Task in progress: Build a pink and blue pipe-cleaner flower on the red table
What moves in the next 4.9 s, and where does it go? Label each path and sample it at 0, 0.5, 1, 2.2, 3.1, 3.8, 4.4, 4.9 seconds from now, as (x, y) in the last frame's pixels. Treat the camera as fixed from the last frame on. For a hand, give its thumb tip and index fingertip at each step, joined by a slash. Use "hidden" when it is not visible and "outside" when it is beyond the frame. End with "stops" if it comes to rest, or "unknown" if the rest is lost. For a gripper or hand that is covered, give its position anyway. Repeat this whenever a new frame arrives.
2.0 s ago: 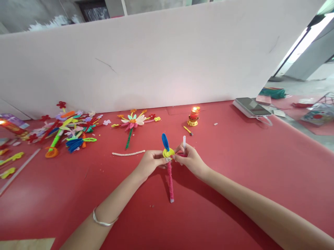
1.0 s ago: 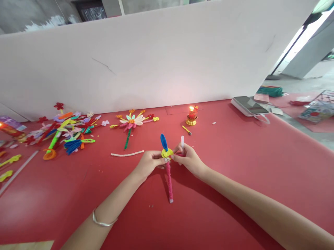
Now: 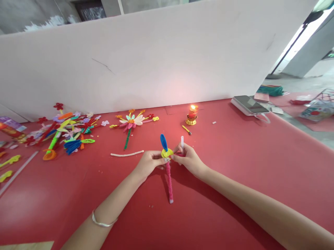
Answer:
pipe-cleaner flower with pink stem and yellow center: (168, 159) (167, 159) (164, 161) (165, 164) (165, 164) (155, 161) stops
short translucent glue stick: (182, 143) (182, 142) (180, 145) (176, 148) (176, 147) (185, 139) (181, 141) (181, 141)
left hand: (171, 160)/(171, 157) (169, 159)/(170, 156) (164, 147)/(166, 155) (170, 154)/(167, 159) (169, 153)/(167, 160) (151, 144)/(147, 153) (90, 149)/(87, 148) (77, 151)/(65, 154)
right hand: (170, 156)/(182, 153) (175, 147)/(181, 152) (169, 157)/(180, 154) (167, 161)/(177, 158) (167, 161)/(178, 157) (178, 152)/(184, 146) (174, 151)/(182, 149) (173, 153)/(181, 149)

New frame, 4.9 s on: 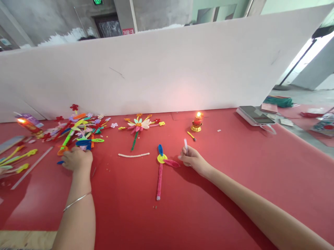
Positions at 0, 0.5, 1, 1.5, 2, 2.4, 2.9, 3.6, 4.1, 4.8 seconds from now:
short translucent glue stick: (186, 145) (186, 145) (186, 147) (187, 142) (196, 133) (211, 117) (210, 115) (208, 119) stops
blue pipe-cleaner petal: hidden (90, 149) (99, 164) (147, 150) (156, 152) (156, 152) (156, 150) stops
left hand: (88, 148)/(77, 151) (97, 149)/(86, 151) (102, 155)/(101, 151) (148, 149)/(142, 149) (157, 153)/(156, 154) (156, 152)/(156, 153) (151, 152)/(158, 145) (153, 150)/(155, 148) stops
right hand: (178, 157)/(186, 154) (179, 159)/(187, 154) (178, 157)/(184, 154) (186, 150)/(189, 148) (200, 135)/(203, 136) (220, 117)/(220, 117) (221, 113)/(219, 114) (216, 121)/(215, 120) (215, 124)/(214, 121) (214, 124)/(214, 121)

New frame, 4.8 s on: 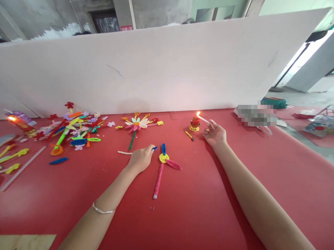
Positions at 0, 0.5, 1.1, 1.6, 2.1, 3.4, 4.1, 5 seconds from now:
short translucent glue stick: (205, 120) (205, 120) (205, 121) (205, 121) (206, 126) (177, 153) (179, 156) (188, 150)
blue pipe-cleaner petal: (154, 149) (154, 148) (154, 148) (154, 149) (154, 147) (167, 154) (169, 156) (171, 158)
left hand: (152, 151)/(154, 148) (152, 151)/(154, 148) (152, 151)/(154, 148) (152, 151)/(154, 148) (153, 148)/(153, 152) (170, 155)/(171, 162) (170, 156)/(169, 166) (174, 161)/(174, 158)
right hand: (212, 124)/(211, 121) (213, 125)/(211, 121) (212, 125)/(212, 122) (215, 123)/(211, 121) (215, 122)/(214, 126) (181, 152)/(184, 162) (185, 156)/(185, 162) (181, 151)/(187, 154)

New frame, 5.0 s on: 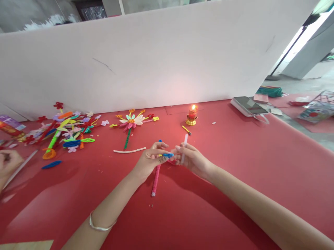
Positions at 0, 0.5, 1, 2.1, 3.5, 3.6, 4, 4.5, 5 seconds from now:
pipe-cleaner flower with pink stem and yellow center: (159, 163) (161, 159) (161, 155) (165, 158) (166, 160) stops
short translucent glue stick: (185, 146) (188, 145) (195, 137) (195, 138) (184, 143) stops
blue pipe-cleaner petal: (168, 156) (182, 152) (176, 148) (177, 150) (180, 154) stops
left hand: (171, 158)/(170, 154) (164, 151)/(160, 146) (166, 154)/(160, 153) (170, 157)/(163, 154) (170, 158)/(164, 157) stops
right hand: (177, 147)/(184, 149) (179, 147)/(186, 148) (181, 145)/(191, 141) (179, 147)/(192, 143) (172, 155)/(185, 152) stops

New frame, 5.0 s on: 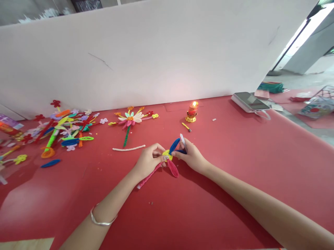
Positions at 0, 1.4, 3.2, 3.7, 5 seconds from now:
short translucent glue stick: (183, 140) (183, 140) (184, 129) (205, 100) (200, 109)
blue pipe-cleaner petal: (181, 151) (182, 151) (174, 149) stops
blue pipe-cleaner petal: hidden hidden (84, 139) (152, 147) (154, 149)
left hand: (170, 156)/(165, 155) (171, 156)/(165, 155) (82, 137)/(82, 137) (153, 144)/(151, 140) (154, 147)/(153, 144)
right hand: (172, 153)/(184, 150) (172, 153)/(184, 149) (189, 129)/(187, 134) (211, 97)/(213, 99) (207, 112)/(206, 109)

